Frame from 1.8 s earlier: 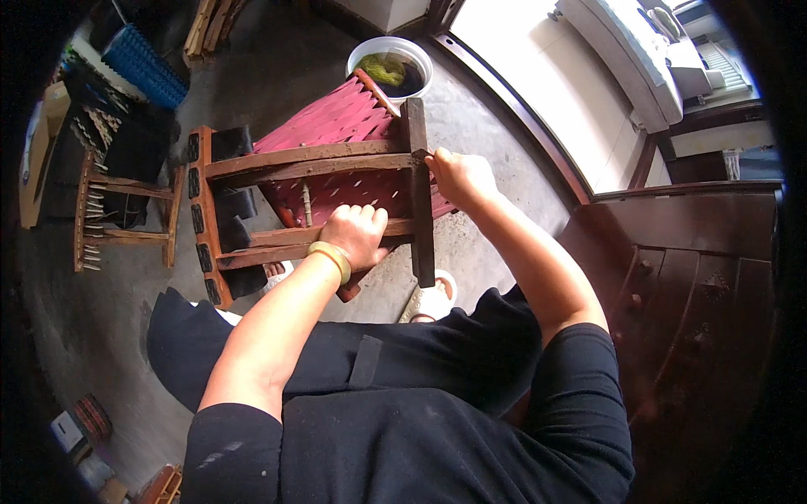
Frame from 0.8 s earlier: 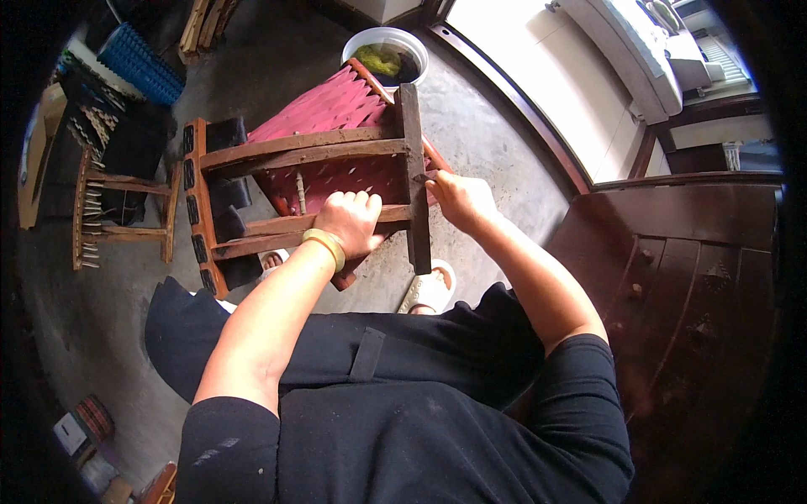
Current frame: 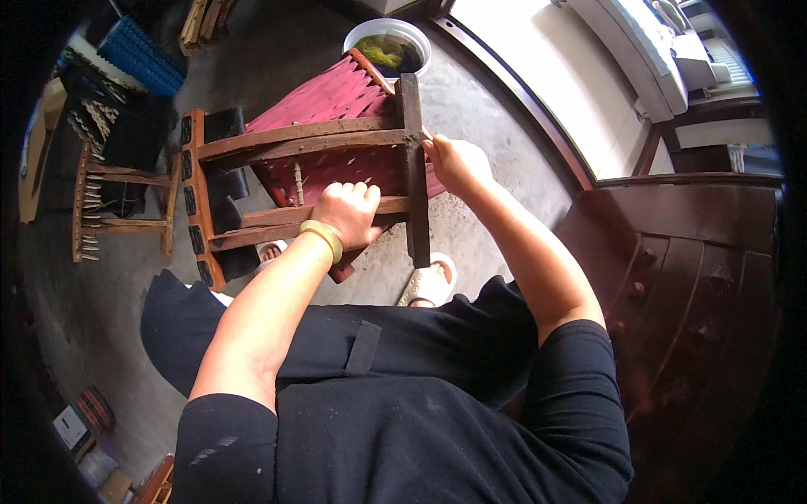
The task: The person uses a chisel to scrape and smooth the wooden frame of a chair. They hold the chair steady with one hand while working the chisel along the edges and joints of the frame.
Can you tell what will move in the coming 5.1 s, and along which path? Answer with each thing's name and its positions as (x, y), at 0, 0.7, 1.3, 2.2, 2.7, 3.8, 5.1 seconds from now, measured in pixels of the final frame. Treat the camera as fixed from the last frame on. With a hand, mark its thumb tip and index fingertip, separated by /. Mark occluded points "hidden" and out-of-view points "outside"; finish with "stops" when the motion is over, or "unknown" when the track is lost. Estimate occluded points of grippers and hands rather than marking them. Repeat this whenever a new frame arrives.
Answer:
chisel with black and yellow handle: (449, 155) (450, 150) (464, 181) (474, 185) (464, 200) (467, 190) (471, 125)
right hand: (423, 144)/(437, 155) (417, 138)/(430, 145) (441, 176)/(440, 167) (446, 184)/(445, 177) (439, 201)/(440, 195) (445, 191)/(442, 184) (444, 121)/(444, 116)

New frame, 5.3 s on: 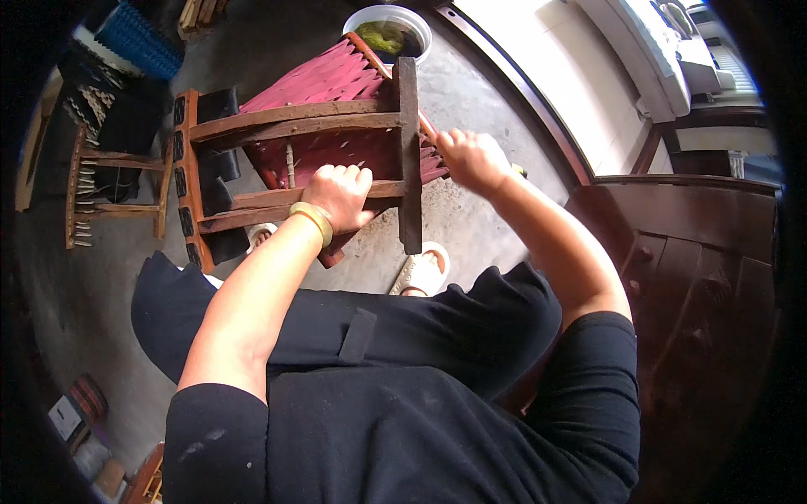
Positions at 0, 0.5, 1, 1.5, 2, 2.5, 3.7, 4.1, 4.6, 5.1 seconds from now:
chisel with black and yellow handle: (472, 155) (471, 158) (466, 212) (448, 239) (452, 231) (466, 224) (468, 170) (475, 144) (475, 112) (470, 123)
left hand: (367, 212)/(359, 183) (363, 207)/(357, 180) (369, 208)/(363, 180) (365, 206)/(365, 175) (321, 209)/(326, 164) (346, 211)/(345, 163) (372, 213)/(368, 184) stops
right hand: (448, 155)/(445, 147) (443, 158)/(440, 149) (446, 215)/(443, 208) (430, 230)/(435, 228) (434, 220)/(442, 218) (444, 208)/(446, 206) (426, 161)/(439, 160) (431, 131)/(445, 130) (422, 105)/(442, 107) (416, 120)/(436, 119)

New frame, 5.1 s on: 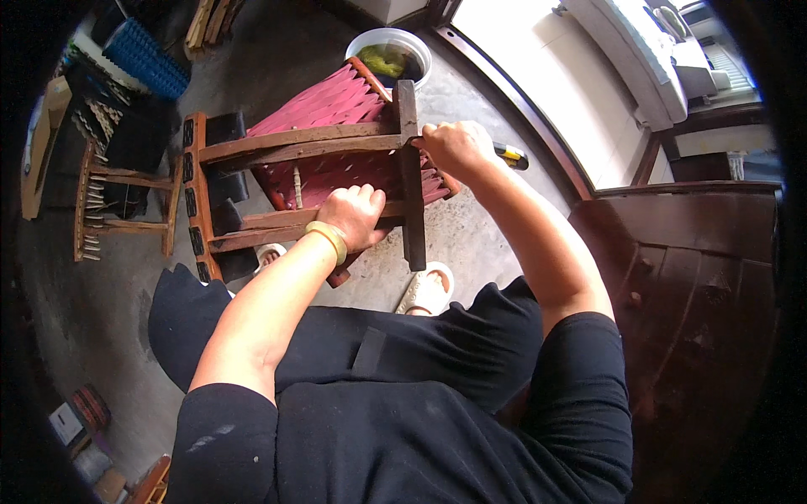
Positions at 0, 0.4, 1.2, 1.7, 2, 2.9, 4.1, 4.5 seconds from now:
chisel with black and yellow handle: (468, 147) (468, 150) (472, 136) (467, 145) (466, 110) (465, 144) (462, 127) (455, 112)
right hand: (416, 146)/(435, 144) (417, 148)/(437, 146) (419, 128)/(438, 130) (418, 133)/(439, 136) (413, 98)/(433, 103) (414, 133)/(434, 134) (412, 113)/(429, 116) (405, 107)/(420, 109)

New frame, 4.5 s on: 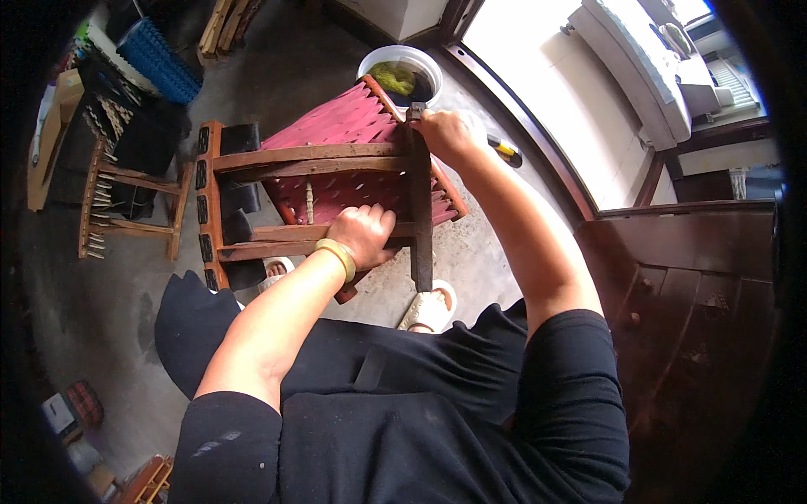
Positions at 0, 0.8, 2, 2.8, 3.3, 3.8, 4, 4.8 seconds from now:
chisel with black and yellow handle: (465, 134) (470, 122) (477, 209) (470, 202) (468, 232) (474, 204) (476, 223) (474, 188)
right hand: (416, 126)/(431, 129) (422, 109)/(441, 114) (432, 197)/(449, 195) (424, 190)/(441, 188) (424, 220)/(441, 219) (431, 189)/(448, 189) (435, 208)/(451, 208) (431, 172)/(447, 175)

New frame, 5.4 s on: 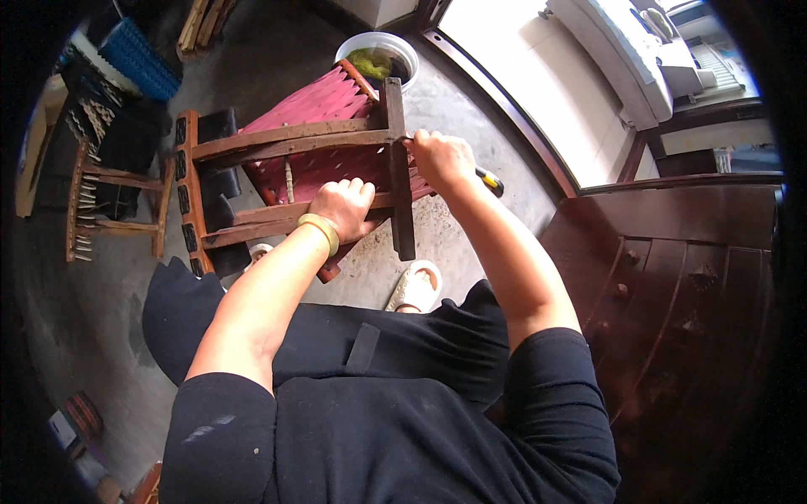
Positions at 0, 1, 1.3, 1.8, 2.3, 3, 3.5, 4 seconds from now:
chisel with black and yellow handle: (451, 161) (449, 154) (448, 112) (457, 248) (445, 229) (450, 236) stops
right hand: (408, 147)/(424, 151) (404, 137)/(423, 140) (400, 98)/(415, 103) (431, 231)/(444, 233) (417, 216)/(429, 219) (413, 228)/(426, 229) stops

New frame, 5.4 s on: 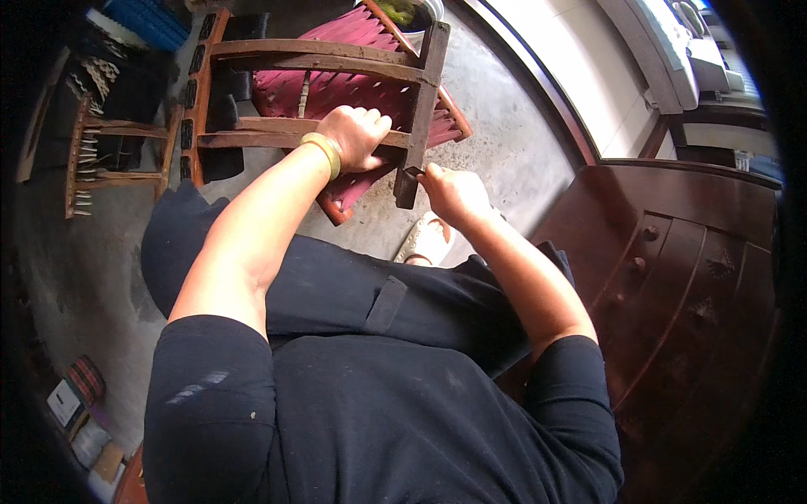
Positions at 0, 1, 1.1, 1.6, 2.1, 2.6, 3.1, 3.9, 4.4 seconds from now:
chisel with black and yellow handle: (453, 193) (460, 185) (456, 209) (455, 217) (463, 176) (451, 218) (458, 198) (457, 211) (454, 213)
right hand: (419, 180)/(432, 180) (423, 178)/(435, 178) (420, 200)/(433, 198) (418, 217)/(430, 213) (425, 162)/(440, 163) (416, 213)/(427, 209) (420, 189)/(436, 187) (422, 197)/(438, 198) (422, 198)/(437, 201)

